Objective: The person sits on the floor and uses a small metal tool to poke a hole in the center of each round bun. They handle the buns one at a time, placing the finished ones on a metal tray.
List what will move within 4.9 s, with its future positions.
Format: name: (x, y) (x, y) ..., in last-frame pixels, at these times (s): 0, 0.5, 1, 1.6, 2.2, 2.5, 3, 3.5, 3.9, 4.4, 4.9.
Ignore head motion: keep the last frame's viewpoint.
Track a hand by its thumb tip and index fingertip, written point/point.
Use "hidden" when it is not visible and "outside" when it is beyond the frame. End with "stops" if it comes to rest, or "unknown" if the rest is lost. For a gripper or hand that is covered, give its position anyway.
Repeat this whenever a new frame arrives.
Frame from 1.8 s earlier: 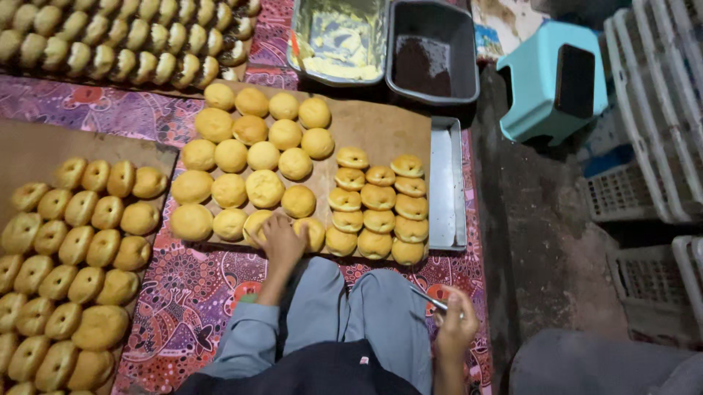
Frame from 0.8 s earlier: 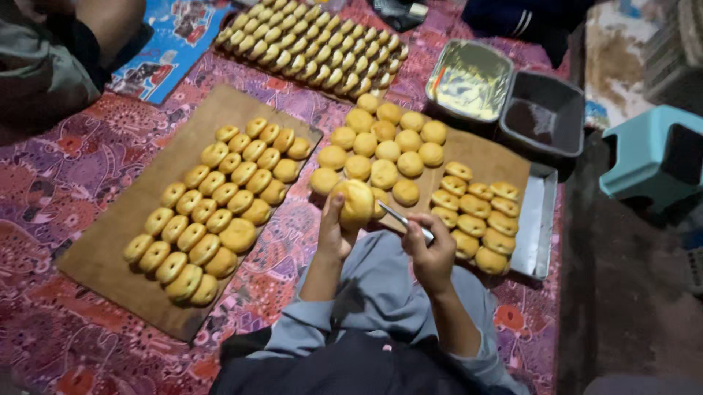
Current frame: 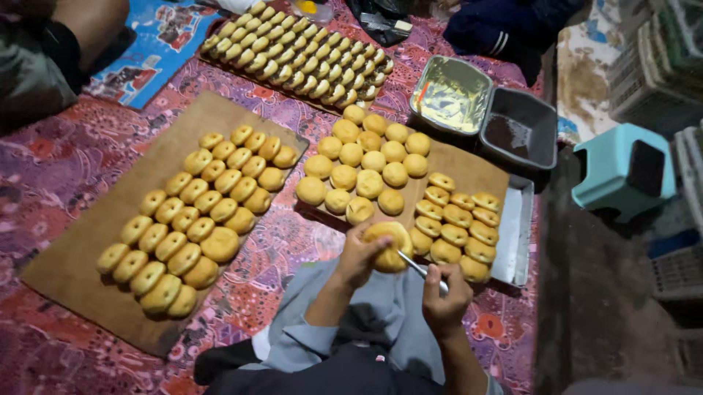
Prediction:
small metal tool: (422, 272) (438, 291) (436, 293) (427, 290) (430, 286) (433, 285) (447, 279) hidden hidden hidden (481, 284)
round golden bun: (387, 246) (406, 277) (409, 284) (398, 287) (404, 279) (407, 270) (421, 272) (400, 276) (395, 280) (397, 271) (388, 216)
left hand: (392, 238)/(391, 221) (418, 274)/(418, 260) (416, 274)/(415, 265) (410, 277)/(410, 273) (412, 265)/(411, 263) (411, 251)/(411, 251) (430, 255)/(430, 256) (404, 256)/(407, 259) (393, 257)/(397, 262) (399, 263)/(395, 254) (384, 224)/(387, 208)
right hand: (434, 265)/(438, 273) (441, 278)/(441, 289) (432, 278)/(430, 282) (418, 276)/(414, 285) (429, 270)/(428, 271) (439, 272)/(437, 269) (441, 264)/(432, 271) (414, 263)/(412, 267) (409, 267)/(403, 272) (413, 262)/(411, 267) (495, 277)/(488, 285)

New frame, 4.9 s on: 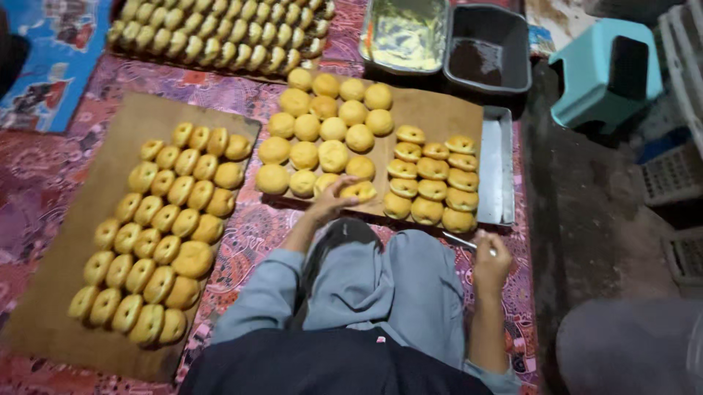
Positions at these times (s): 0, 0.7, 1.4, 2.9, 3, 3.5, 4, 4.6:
small metal tool: (467, 244) (434, 268) (454, 264) (395, 258) (394, 261) (408, 258) (412, 266) (406, 258)
round golden bun: (357, 192) (371, 188) (363, 199) stops
round golden bun: (360, 168) (360, 168) (372, 163) (351, 253) (353, 255) (368, 264) (379, 271) (379, 276)
left hand: (356, 200)/(356, 181) (366, 209)/(387, 191) (377, 176)/(367, 151) (333, 231)/(347, 222) (341, 230)/(352, 223) (375, 242)/(379, 235) (381, 242)/(386, 240) (384, 244)/(388, 246)
right hand: (480, 233)/(475, 243) (447, 257)/(443, 268) (468, 257)/(462, 265) (402, 256)/(404, 258) (405, 255)/(408, 258) (410, 244)/(409, 249) (408, 249)/(407, 258) (391, 249)/(392, 261)

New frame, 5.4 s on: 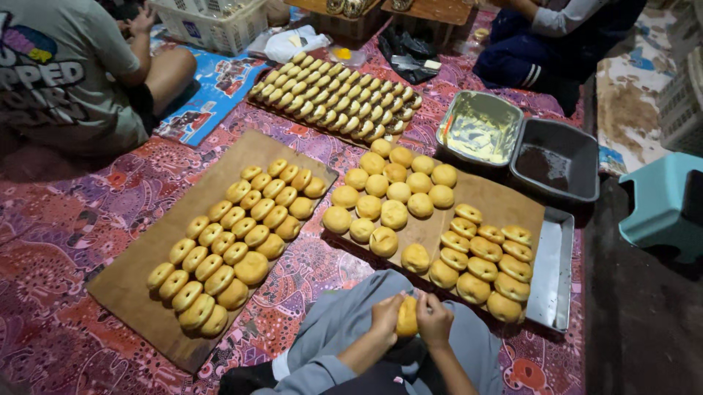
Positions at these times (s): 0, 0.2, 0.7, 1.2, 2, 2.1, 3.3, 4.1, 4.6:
small metal tool: (478, 339) (485, 341) (505, 346) (469, 363) (462, 340) (458, 322) (460, 298) (466, 312) hidden
round golden bun: (406, 316) (414, 303) (418, 258) (424, 254) (429, 248) stops
round golden bun: (420, 205) (420, 205) (420, 205) (420, 205) (428, 216) (422, 220) (428, 285) (437, 304) (435, 304)
left hand: (404, 294)/(409, 296) (424, 318)/(415, 285) (422, 269)/(431, 254) (418, 263)/(437, 258) (431, 220)/(415, 206) (417, 219)/(412, 211) (435, 272)/(438, 259) (440, 288)/(439, 278) (431, 286)/(433, 282)
right hand: (422, 296)/(420, 297) (428, 289)/(431, 298) (501, 329)/(499, 334) (482, 342)/(482, 344) (473, 324)/(472, 332) (467, 314)/(464, 317) (453, 283)/(453, 291) (461, 292)/(461, 295) (452, 290)/(452, 294)

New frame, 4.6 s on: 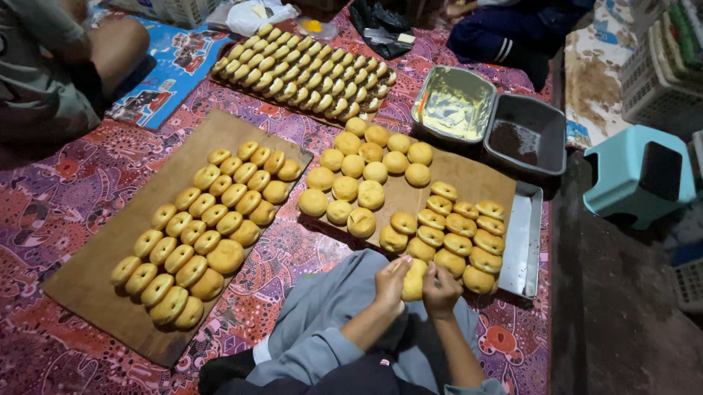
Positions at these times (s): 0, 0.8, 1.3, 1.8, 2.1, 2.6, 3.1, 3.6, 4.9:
small metal tool: hidden hidden (480, 301) (484, 313) (481, 313) (462, 276) (432, 258) (432, 282) (444, 306)
round golden bun: (413, 279) (418, 276) (409, 213) stops
round golden bun: (417, 174) (417, 174) (417, 174) (417, 174) (424, 175) (418, 178) (393, 232) (403, 271) (416, 298)
left hand: (409, 260)/(411, 256) (417, 304)/(419, 266) (399, 224)/(418, 217) (411, 187)/(412, 183) (424, 183)/(410, 173) (405, 183)/(402, 174) (377, 222)/(382, 211) (408, 257)/(408, 244) (423, 280)/(421, 272)
right hand: (429, 264)/(430, 267) (431, 268)/(430, 276) (495, 293)/(486, 301) (499, 306)/(489, 312) (494, 305)/(486, 312) (470, 276)/(467, 279) (439, 256)/(437, 261) (425, 267)/(426, 275) (438, 289)/(435, 294)

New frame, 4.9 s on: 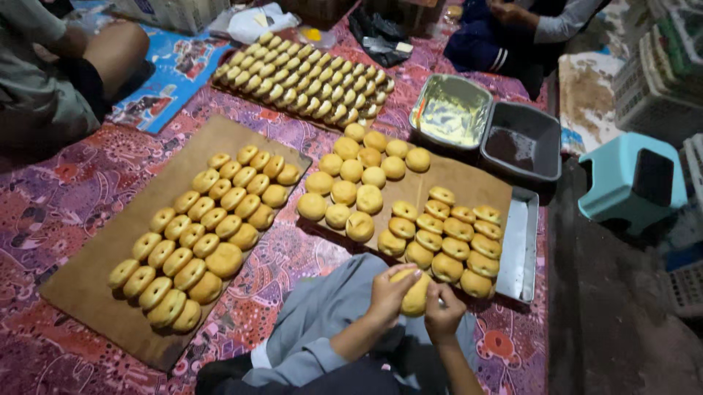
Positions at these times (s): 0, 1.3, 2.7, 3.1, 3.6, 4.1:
small metal tool: (439, 301) hidden (431, 324) (429, 316) stops
round golden bun: (412, 292) (408, 290) (403, 200) (407, 205) stops
left hand: (418, 275)/(417, 268) (405, 273)/(408, 271) (403, 203)/(415, 194) (396, 204)/(410, 190) (409, 211)/(410, 195) (414, 163)/(408, 155)
right hand: (433, 284)/(431, 290) (428, 274)/(426, 280) (441, 313)/(442, 322) stops

